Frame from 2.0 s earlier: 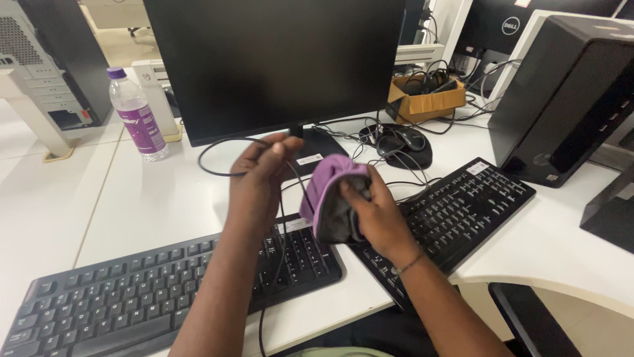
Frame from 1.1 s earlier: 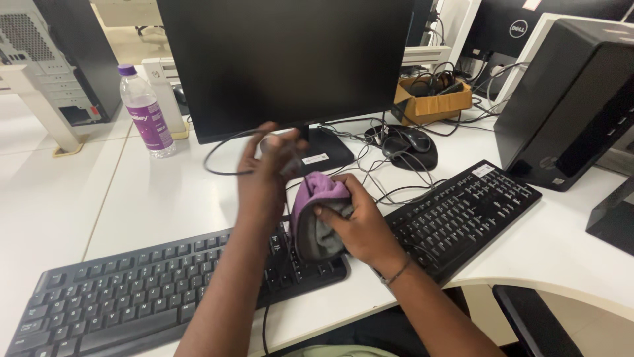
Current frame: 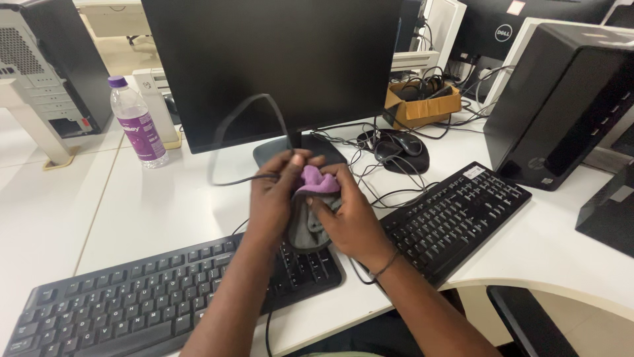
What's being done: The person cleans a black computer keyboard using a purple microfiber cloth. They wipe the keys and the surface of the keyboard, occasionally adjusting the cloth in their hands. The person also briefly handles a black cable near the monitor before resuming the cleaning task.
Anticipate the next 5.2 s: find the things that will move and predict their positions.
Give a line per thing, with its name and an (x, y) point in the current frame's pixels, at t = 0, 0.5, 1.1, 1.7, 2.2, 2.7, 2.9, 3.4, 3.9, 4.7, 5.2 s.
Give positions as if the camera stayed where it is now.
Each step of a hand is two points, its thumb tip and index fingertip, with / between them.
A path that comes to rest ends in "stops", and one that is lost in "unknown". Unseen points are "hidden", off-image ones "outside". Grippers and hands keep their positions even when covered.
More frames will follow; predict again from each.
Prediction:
purple and grey microfiber cloth: (312, 206) (331, 206) (318, 205) (315, 215) (318, 218) (311, 209) (321, 223) (322, 205) (314, 220) (344, 232) (339, 203)
black USB cable: (285, 139) (252, 139) (274, 136) (253, 139) (248, 140) (235, 145) (232, 147) (240, 150) (228, 144) (217, 152) (262, 173)
left hand: (297, 158)/(308, 155) (267, 146)/(278, 142) (306, 167)/(306, 168) (280, 152)/(289, 159) (270, 142)/(295, 144) (266, 142)/(286, 143) (257, 141)/(279, 145) (266, 146)/(288, 158) (267, 142)/(282, 139) (197, 138)/(220, 131) (319, 171)/(321, 161)
right hand: (308, 201)/(318, 178) (335, 192)/(338, 183) (314, 190)/(317, 176) (314, 210)/(317, 188) (321, 213)/(317, 189) (309, 209)/(310, 187) (319, 220)/(315, 191) (328, 185)/(323, 173) (307, 216)/(312, 195) (348, 223)/(346, 196) (336, 188)/(345, 167)

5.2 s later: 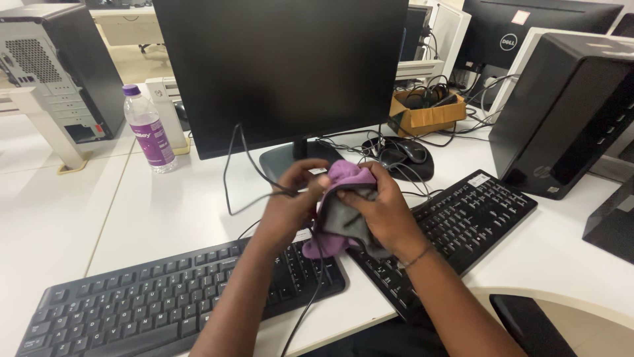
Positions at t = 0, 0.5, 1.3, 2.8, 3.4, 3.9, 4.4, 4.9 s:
purple and grey microfiber cloth: (343, 208) (338, 196) (332, 208) (370, 173) (314, 205) (355, 215) (405, 191) (404, 181)
black USB cable: (267, 178) (277, 205) (259, 187) (236, 162) (244, 182) (223, 162) (211, 166) (228, 177)
left hand: (323, 177)/(326, 167) (315, 179)/(309, 171) (302, 174)/(301, 174) (234, 153)/(244, 164) (270, 152)/(266, 166) (202, 155)/(203, 166) (185, 163)/(191, 175) (217, 158)/(222, 164)
right hand: (341, 194)/(349, 174) (344, 199)/(338, 170) (334, 205)/(332, 182) (381, 151)/(381, 139) (323, 199)/(314, 178) (368, 214)/(354, 196) (424, 192)/(418, 172) (422, 168)/(426, 167)

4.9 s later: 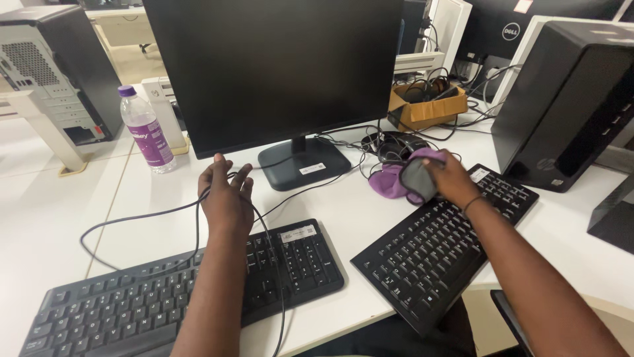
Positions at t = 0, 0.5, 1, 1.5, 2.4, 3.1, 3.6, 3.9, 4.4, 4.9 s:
purple and grey microfiber cloth: (407, 177) (406, 179) (406, 179) (432, 161) (450, 173) (524, 244) (521, 256) (525, 258) (522, 255) (516, 246)
dark grey keyboard with rounded corners: (183, 296) (183, 296) (183, 296) (183, 296) (183, 296) (183, 296) (183, 296) (183, 296) (209, 285) (201, 287)
black USB cable: (228, 177) (234, 161) (224, 130) (267, 187) (324, 183) (271, 239) stops
left hand: (216, 158)/(222, 163) (227, 85)/(241, 107) (275, 119)/(258, 117) (249, 198)/(272, 169) (342, 160)/(332, 185) (427, 296)/(394, 234) (437, 333)/(408, 245) (437, 340)/(406, 250) (310, 315)/(310, 249) (231, 339)/(232, 242)
right hand: (425, 163)/(430, 162) (420, 166)/(426, 163) (418, 169)/(426, 161) (453, 143)/(454, 131) (447, 183)/(440, 159) (518, 237)/(524, 215) (517, 256)/(529, 235) (523, 260)/(533, 238) (517, 253)/(529, 230) (506, 242)/(518, 222)

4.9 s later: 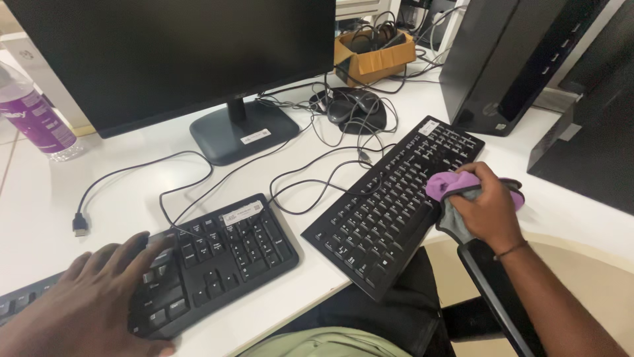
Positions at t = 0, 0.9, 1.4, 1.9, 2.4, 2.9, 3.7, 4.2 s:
purple and grey microfiber cloth: (458, 198) (458, 196) (460, 202) (473, 200) (473, 202) (379, 226) (369, 151) (446, 210)
black keyboard with square corners: (399, 198) (399, 198) (399, 198) (408, 192) (352, 224) (303, 252) (328, 236) (335, 225)
dark grey keyboard with rounded corners: (134, 293) (40, 280) (64, 271) stops
left hand: (166, 349)/(155, 238) (54, 330)/(68, 233) (294, 324)/(289, 233) (405, 300)/(367, 204) (292, 326)/(283, 231) (232, 347)/(221, 260) (240, 354)/(232, 244) (265, 341)/(257, 224)
right hand: (449, 195)/(459, 174) (449, 196)/(458, 175) (450, 201)/(464, 183) (457, 211)/(475, 187) (478, 201)/(491, 182) (369, 224)/(331, 190) (374, 147)/(339, 112) (431, 188)/(434, 175)

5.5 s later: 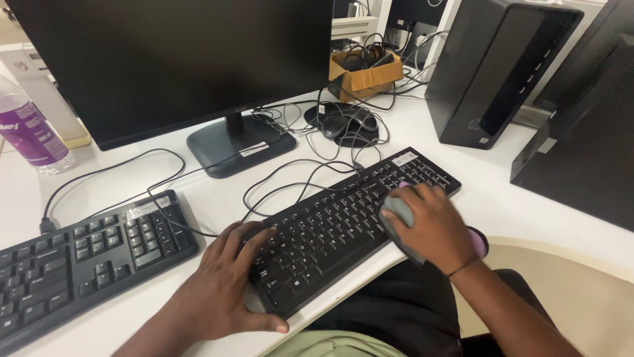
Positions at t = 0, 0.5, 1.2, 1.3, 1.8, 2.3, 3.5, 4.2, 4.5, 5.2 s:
purple and grey microfiber cloth: (416, 223) (410, 212) (393, 218) (384, 218) (382, 225) (373, 236) (308, 215) (278, 194) (274, 184) (301, 246)
black keyboard with square corners: (349, 224) (348, 222) (356, 217) (356, 215) (355, 216) (360, 218) (355, 226) stops
left hand: (288, 333)/(269, 230) (280, 323)/(270, 228) (276, 297)/(251, 207) (281, 291)/(249, 205) (287, 288)/(255, 212) (295, 281)/(268, 206) (275, 111)/(275, 98) (81, 59)/(78, 61) (117, 102)/(113, 109) (293, 124)/(305, 141)
right hand: (386, 218)/(392, 197) (385, 195)/(390, 172) (366, 199)/(368, 179) (344, 203)/(344, 182) (341, 209)/(338, 194) (340, 206)/(341, 192) (349, 181)/(356, 175) (429, 172)/(420, 166) (448, 120)/(434, 122) (315, 150)/(305, 134)

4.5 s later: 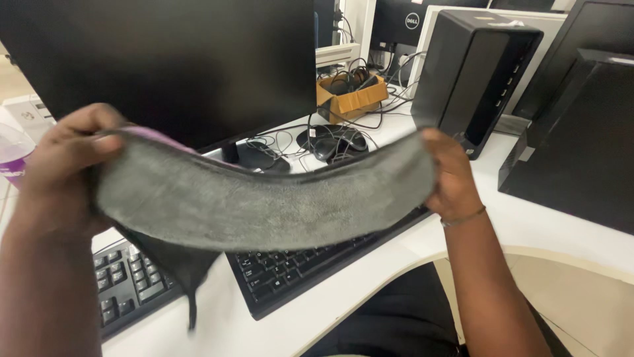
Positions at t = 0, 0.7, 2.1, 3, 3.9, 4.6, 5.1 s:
purple and grey microfiber cloth: (267, 203) (294, 257) (289, 215) (365, 212) (284, 214) (297, 227) (301, 240)
left hand: (130, 144)/(127, 150) (280, 150)/(292, 164) (229, 130)/(219, 124) (317, 197)/(324, 187) (279, 162)/(269, 176) (265, 149)/(290, 164) (274, 155)/(302, 180)
right hand: (421, 134)/(410, 138) (301, 171)/(292, 157) (348, 162)/(318, 162) (383, 167)/(368, 165) (304, 303)/(299, 295) (382, 204)/(366, 225) (418, 199)/(343, 195)

